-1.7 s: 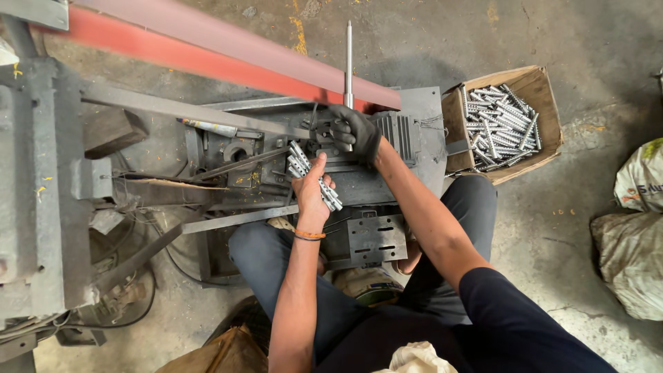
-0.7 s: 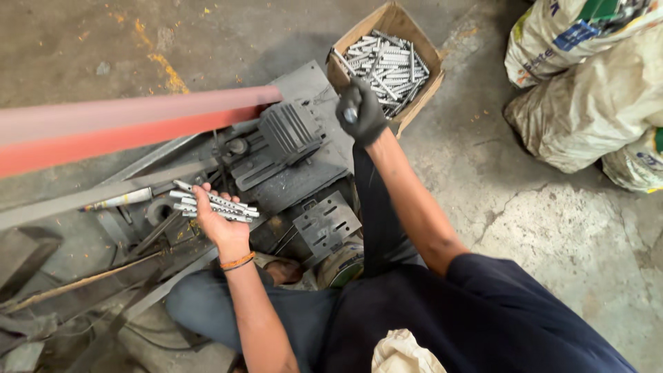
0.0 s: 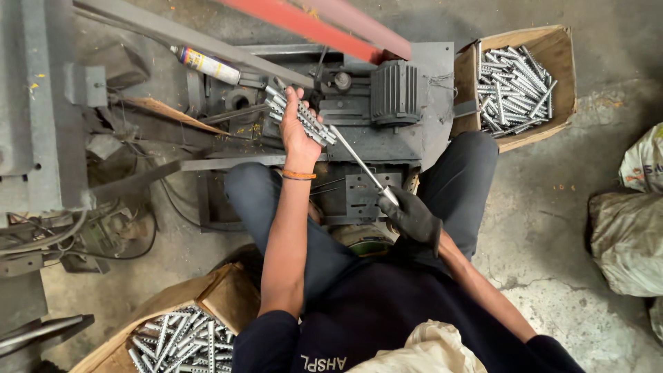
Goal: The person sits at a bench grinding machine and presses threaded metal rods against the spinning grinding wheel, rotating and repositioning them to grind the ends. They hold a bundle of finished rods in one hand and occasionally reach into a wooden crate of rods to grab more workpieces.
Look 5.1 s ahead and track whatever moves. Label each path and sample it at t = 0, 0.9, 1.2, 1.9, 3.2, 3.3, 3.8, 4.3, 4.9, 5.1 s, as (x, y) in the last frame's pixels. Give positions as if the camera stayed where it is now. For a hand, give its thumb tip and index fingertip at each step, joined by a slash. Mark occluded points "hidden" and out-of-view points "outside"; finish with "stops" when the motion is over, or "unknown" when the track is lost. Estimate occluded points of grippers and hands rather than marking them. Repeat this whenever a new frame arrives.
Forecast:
steel mandrel tool with handle: (381, 186) (374, 108) (364, 100) (364, 98) (349, 99) (347, 101) (342, 85) (329, 74) (338, 64) (339, 62)
bundle of perforated metal tubes: (300, 114) (322, 121) (330, 128) (348, 133) (331, 138) (328, 140) (325, 127) (310, 115) (313, 104) (314, 103)
perforated metal tube: hidden (363, 63) (359, 57) (359, 58) (344, 56) (343, 59) (339, 45) (325, 28) (337, 14) (340, 11)
left hand: (287, 91)/(301, 93) (318, 93)/(328, 102) (340, 104)/(338, 112) (357, 111)/(356, 123) (343, 117)/(339, 125) (341, 118)/(337, 126) (336, 102)/(331, 111) (324, 88)/(316, 102) (331, 78)/(324, 94) (332, 76)/(324, 92)
right hand: (380, 202)/(381, 209) (361, 123)/(368, 123) (352, 108)/(358, 119) (351, 112)/(355, 119) (334, 122)/(339, 131) (331, 122)/(338, 133) (326, 104)/(330, 111) (317, 98)/(317, 104) (318, 81)/(324, 94) (321, 74)/(329, 91)

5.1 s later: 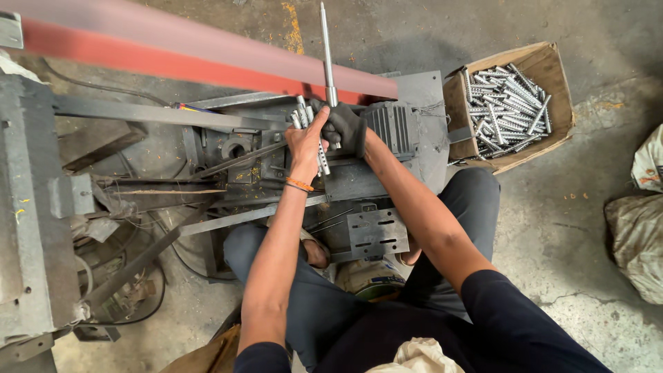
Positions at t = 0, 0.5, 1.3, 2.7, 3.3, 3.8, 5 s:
steel mandrel tool with handle: (331, 93) (330, 92) (303, 90) (348, 146) (387, 181) (363, 189) (353, 133)
bundle of perforated metal tubes: (312, 135) (308, 135) (291, 143) (277, 142) (237, 123) (285, 138) (316, 159)
perforated metal tube: (326, 48) (327, 47) (291, 41) (293, 90) (243, 93) (288, 106) (342, 91)
left hand: (326, 108)/(320, 123) (323, 112)/(321, 119) (297, 116)/(293, 123) (285, 141)/(295, 112) (252, 87)/(245, 96) (298, 106)/(296, 114) (314, 135)/(314, 141)
right hand: (315, 107)/(325, 121) (315, 107)/(327, 119) (292, 112)/(299, 123) (336, 166)/(340, 159) (405, 197)/(392, 212) (378, 204)/(372, 221) (346, 147)/(351, 150)

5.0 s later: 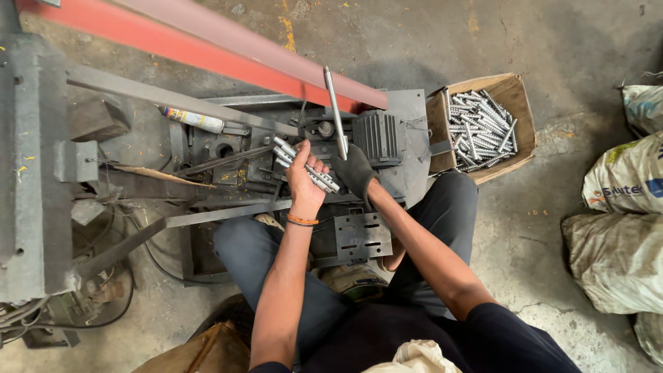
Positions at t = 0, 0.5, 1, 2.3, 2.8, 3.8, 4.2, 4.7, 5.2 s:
steel mandrel tool with handle: (342, 144) (340, 137) (335, 115) (324, 101) (331, 123) (416, 197) (377, 220) (359, 168) (340, 144)
bundle of perforated metal tubes: (306, 166) (303, 165) (303, 167) (301, 171) (301, 168) (293, 150) (283, 140) (319, 161) (320, 177)
perforated metal tube: (334, 104) (332, 97) (327, 75) (321, 57) (324, 79) hidden hidden hidden hidden
perforated metal tube: hidden hidden hidden hidden hidden hidden hidden (341, 124) (332, 103)
left hand: (305, 142)/(304, 148) (303, 141)/(301, 148) (302, 143)/(299, 152) (300, 147)/(297, 156) (292, 144)/(297, 153) (287, 125)/(291, 126) (267, 113)/(279, 107) (326, 139)/(334, 147) (328, 151)/(328, 165)
right hand: (334, 156)/(338, 160) (329, 150)/(334, 157) (323, 128)/(328, 139) (312, 106)/(322, 107) (322, 132)/(326, 133) (413, 212)/(404, 222) (377, 237)/(374, 238) (345, 182)/(350, 188) (326, 152)/(333, 166)

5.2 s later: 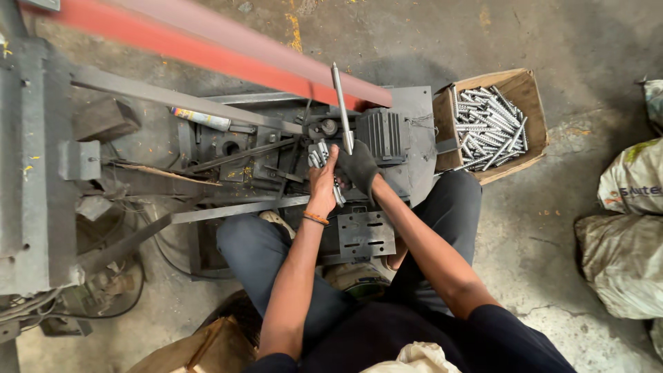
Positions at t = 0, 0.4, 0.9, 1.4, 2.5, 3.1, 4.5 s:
steel mandrel tool with handle: (347, 140) (344, 142) (344, 142) (335, 133) (330, 105) (328, 99) (336, 149)
bundle of perforated metal tubes: (326, 173) (331, 175) (329, 176) (324, 166) (310, 137) (303, 131) (320, 190)
perforated metal tube: (340, 99) (336, 99) (337, 101) (330, 92) (326, 63) (328, 56) (325, 111)
left hand: (335, 148)/(335, 161) (336, 151)/(340, 159) (338, 153)/(339, 160) (330, 145)/(332, 152) (324, 114)/(316, 132) (321, 109)/(318, 125) (328, 166)/(326, 183)
right hand: (333, 148)/(340, 162) (331, 153)/(334, 162) (331, 159)/(333, 165) (321, 152)/(326, 159) (314, 126)/(321, 132) (312, 111)/(321, 121) (330, 166)/(340, 184)

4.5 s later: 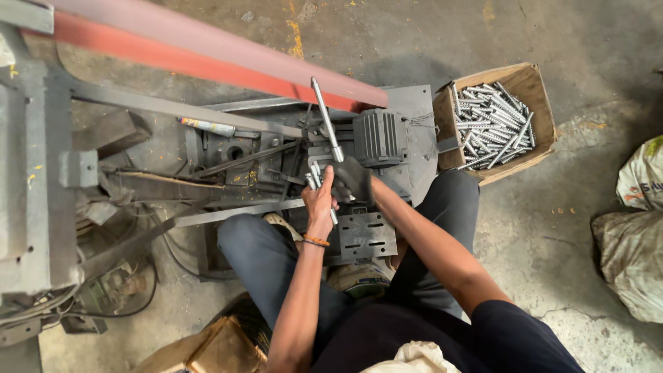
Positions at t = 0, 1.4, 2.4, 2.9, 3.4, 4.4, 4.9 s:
steel mandrel tool with handle: (337, 151) (367, 206) (346, 145) (349, 148) (347, 147) (342, 128) (341, 106)
bundle of perforated metal tubes: (322, 192) (279, 144) (317, 172) (313, 170) stops
perforated metal tube: (324, 114) (284, 119) (335, 104) (340, 108) (340, 107) (334, 88) (334, 65)
left hand: (329, 168)/(328, 185) (280, 105)/(289, 120) (329, 148)/(327, 156) (318, 143)/(319, 149) (313, 142)/(316, 149) stops
right hand: (331, 168)/(342, 185) (382, 220)/(376, 237) (333, 155)/(334, 163) (338, 162)/(345, 169) (337, 162)/(343, 170) (331, 143)/(334, 150) (329, 119)/(335, 130)

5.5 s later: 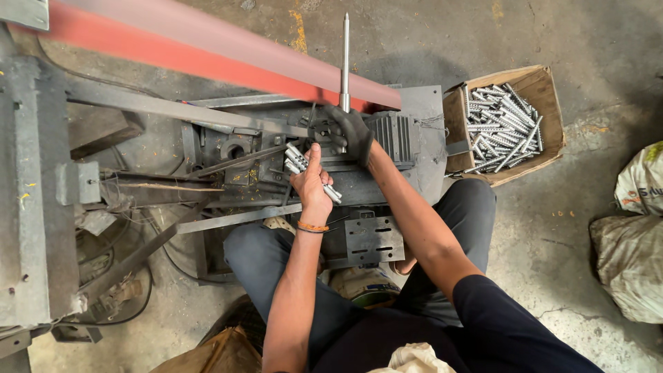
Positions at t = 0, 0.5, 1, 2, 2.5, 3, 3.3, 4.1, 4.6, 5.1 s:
steel mandrel tool with handle: (344, 99) (339, 102) (345, 145) (361, 190) (377, 210) (411, 228) (464, 212) (401, 240) (399, 232) (422, 230)
bundle of perforated metal tubes: (312, 174) (312, 174) (312, 172) (309, 164) (317, 152) (356, 153) (357, 169) (315, 144) (315, 146) (327, 167)
perforated metal tube: (345, 56) (338, 56) (340, 101) (316, 134) (332, 117) (381, 132) (487, 122) hidden hidden hidden
left hand: (315, 147)/(317, 152) (316, 148)/(318, 151) (316, 145)/(317, 150) (329, 149)/(325, 142) (341, 135)/(339, 130) (387, 145)/(376, 137) (371, 148)/(366, 148) (298, 113)/(321, 110) (310, 121)/(325, 117) (333, 169)/(344, 147)
right hand: (330, 106)/(335, 121) (325, 114)/(330, 124) (333, 171)/(336, 174) (350, 202)/(356, 197) (361, 225)/(369, 231) (404, 243)/(402, 251) (463, 221)/(446, 251) (409, 255)/(397, 255) (404, 248)/(401, 256) (423, 248)/(416, 240)

